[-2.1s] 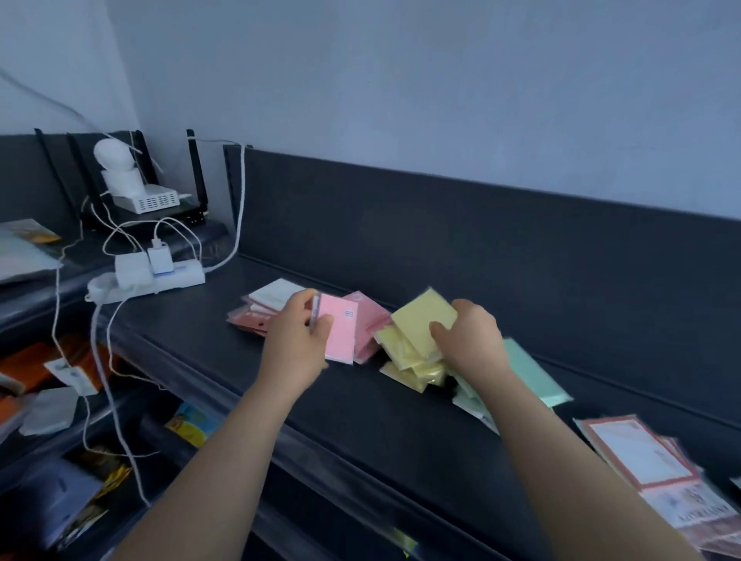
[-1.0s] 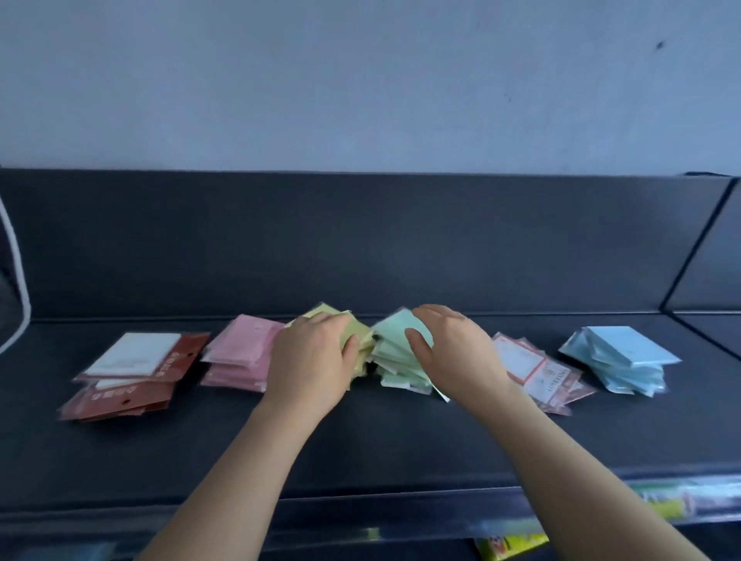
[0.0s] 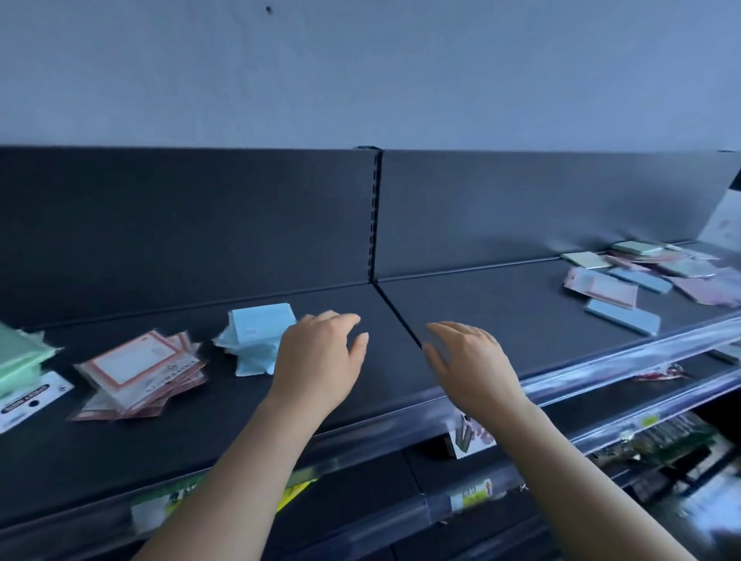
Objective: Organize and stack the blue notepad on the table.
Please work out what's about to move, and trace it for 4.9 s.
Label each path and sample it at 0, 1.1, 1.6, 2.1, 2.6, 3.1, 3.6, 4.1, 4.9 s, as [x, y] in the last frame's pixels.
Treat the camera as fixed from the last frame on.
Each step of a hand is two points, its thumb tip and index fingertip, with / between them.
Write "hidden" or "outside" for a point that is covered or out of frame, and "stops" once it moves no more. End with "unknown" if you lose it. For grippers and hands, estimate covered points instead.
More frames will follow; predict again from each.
orange-bordered white notepad: [601, 286] [601, 286] [544, 283] [538, 285] [542, 294] [481, 307] [251, 389] [146, 395] [148, 358]
blue rectangular notepad: [623, 317] [623, 317] [623, 317] [623, 317] [606, 295] [536, 292] [342, 324] [256, 321] [253, 324]
left hand: [364, 325]/[360, 308] [552, 278]/[538, 273] [552, 288]/[517, 270] [542, 286]/[509, 271] [552, 296]/[516, 277] [448, 302]/[445, 290] [194, 394]/[193, 372] [83, 393]/[65, 376] [130, 360]/[115, 351]
right hand: [433, 344]/[439, 350] [597, 301]/[589, 290] [584, 288]/[571, 269] [583, 309]/[573, 289] [582, 304]/[586, 288] [525, 280]/[515, 270] [351, 306]/[335, 292] [280, 306]/[274, 306] [261, 304]/[253, 292]

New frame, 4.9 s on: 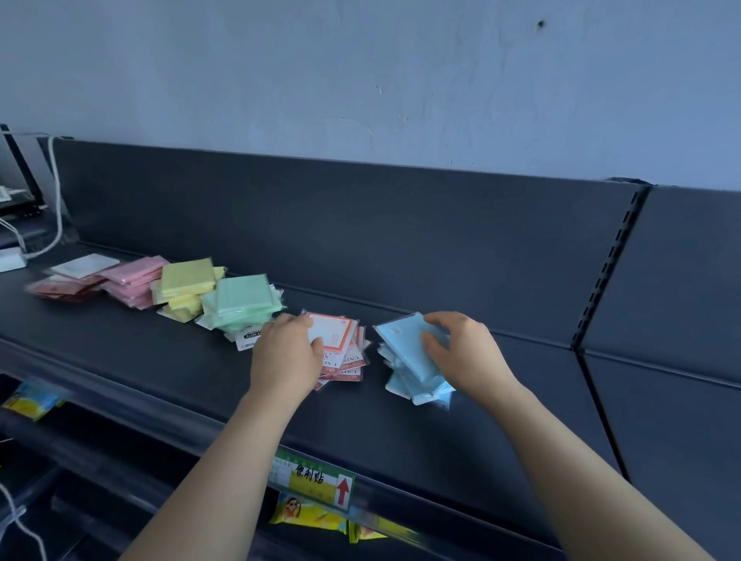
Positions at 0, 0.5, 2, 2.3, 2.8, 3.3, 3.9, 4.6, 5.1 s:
orange-bordered white notepad: [328, 339] [313, 338] stops
blue square notepad: hidden hidden outside outside outside outside [377, 363] [411, 322] [435, 338]
blue rectangular notepad: outside outside outside outside outside outside [540, 373] [450, 350] [462, 359]
left hand: [315, 335]/[310, 323] [442, 363]/[440, 347] outside outside outside [711, 435]/[700, 418] [338, 366]/[331, 346] [382, 319]/[380, 312] [403, 317]/[400, 307]
right hand: [429, 329]/[426, 313] [532, 388]/[535, 359] outside outside outside outside [532, 356]/[525, 320] [472, 343]/[470, 349] [487, 335]/[481, 313]

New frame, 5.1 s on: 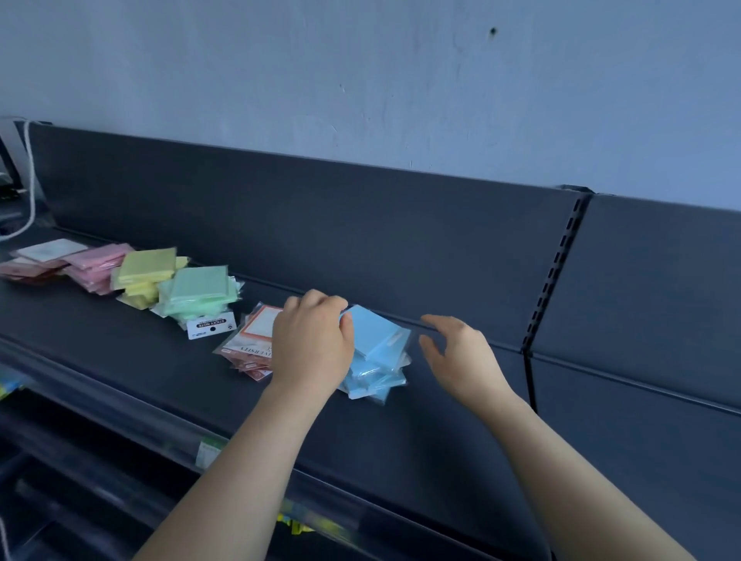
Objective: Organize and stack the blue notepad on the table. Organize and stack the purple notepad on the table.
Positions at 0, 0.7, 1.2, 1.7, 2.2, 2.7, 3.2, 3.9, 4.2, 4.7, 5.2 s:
left hand: [342, 311]/[342, 302] [586, 419]/[583, 400] outside outside outside outside outside outside outside outside outside
right hand: [425, 333]/[424, 312] [662, 471]/[662, 442] outside outside outside outside outside outside outside outside outside

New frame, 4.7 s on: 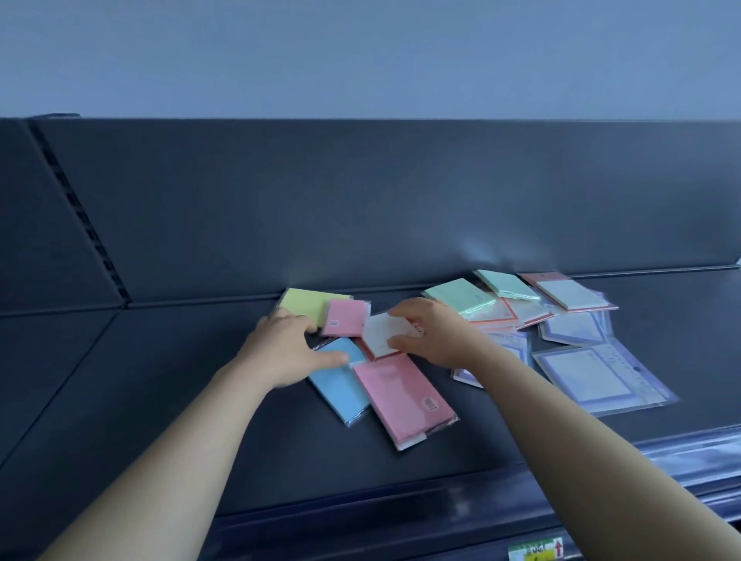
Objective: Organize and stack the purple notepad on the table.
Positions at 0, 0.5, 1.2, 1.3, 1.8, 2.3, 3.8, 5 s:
blue rectangular notepad: [344, 381] [330, 373] [267, 319] [245, 321] outside outside outside hidden
white notepad in red packet: [391, 333] [384, 344] [381, 322] [361, 316] [162, 350] outside outside outside
left hand: [345, 352]/[315, 326] [335, 382]/[303, 350] [268, 328]/[213, 274] [245, 332]/[179, 285] outside outside outside unknown
right hand: [389, 338]/[390, 309] [374, 350]/[384, 320] [393, 307]/[390, 295] [375, 299]/[372, 288] [186, 320]/[169, 303] outside outside outside

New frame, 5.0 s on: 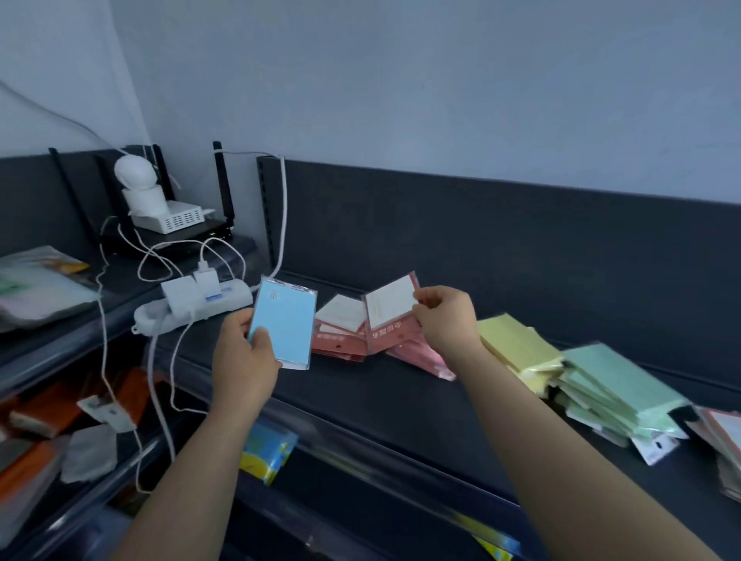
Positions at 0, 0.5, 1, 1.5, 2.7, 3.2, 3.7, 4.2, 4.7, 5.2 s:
blue rectangular notepad: [282, 323] [268, 313] [381, 318] [619, 367] outside stops
white notepad in red packet: [394, 312] [348, 315] [342, 310] stops
left hand: [257, 326]/[260, 311] [242, 317]/[248, 301] [354, 309]/[359, 297] [587, 367]/[582, 344] outside outside outside outside outside outside
right hand: [424, 306]/[416, 291] [376, 313]/[374, 311] [423, 302]/[423, 297] [679, 369]/[685, 364] outside outside unknown

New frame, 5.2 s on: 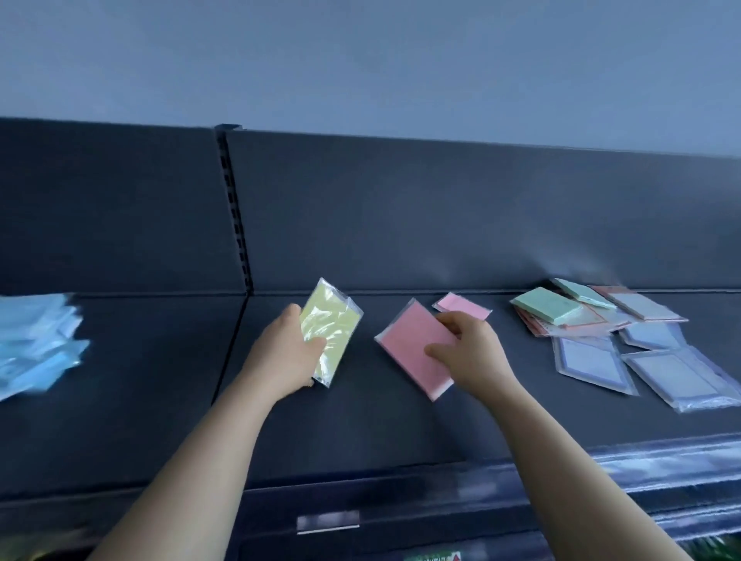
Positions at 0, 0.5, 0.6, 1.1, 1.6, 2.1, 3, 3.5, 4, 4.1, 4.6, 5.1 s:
yellow notepad: [328, 330] [89, 379] [5, 403] outside outside outside outside outside outside outside outside hidden
large pink notepad: [419, 347] [239, 349] [194, 354] outside outside outside outside outside outside outside hidden hidden
left hand: [317, 336]/[309, 334] [42, 401]/[39, 374] outside outside outside outside outside outside outside outside outside [189, 359]/[209, 340]
right hand: [434, 347]/[428, 323] [282, 336]/[265, 321] [243, 339]/[222, 323] outside outside outside outside outside outside outside outside/[31, 383] [287, 404]/[307, 394]

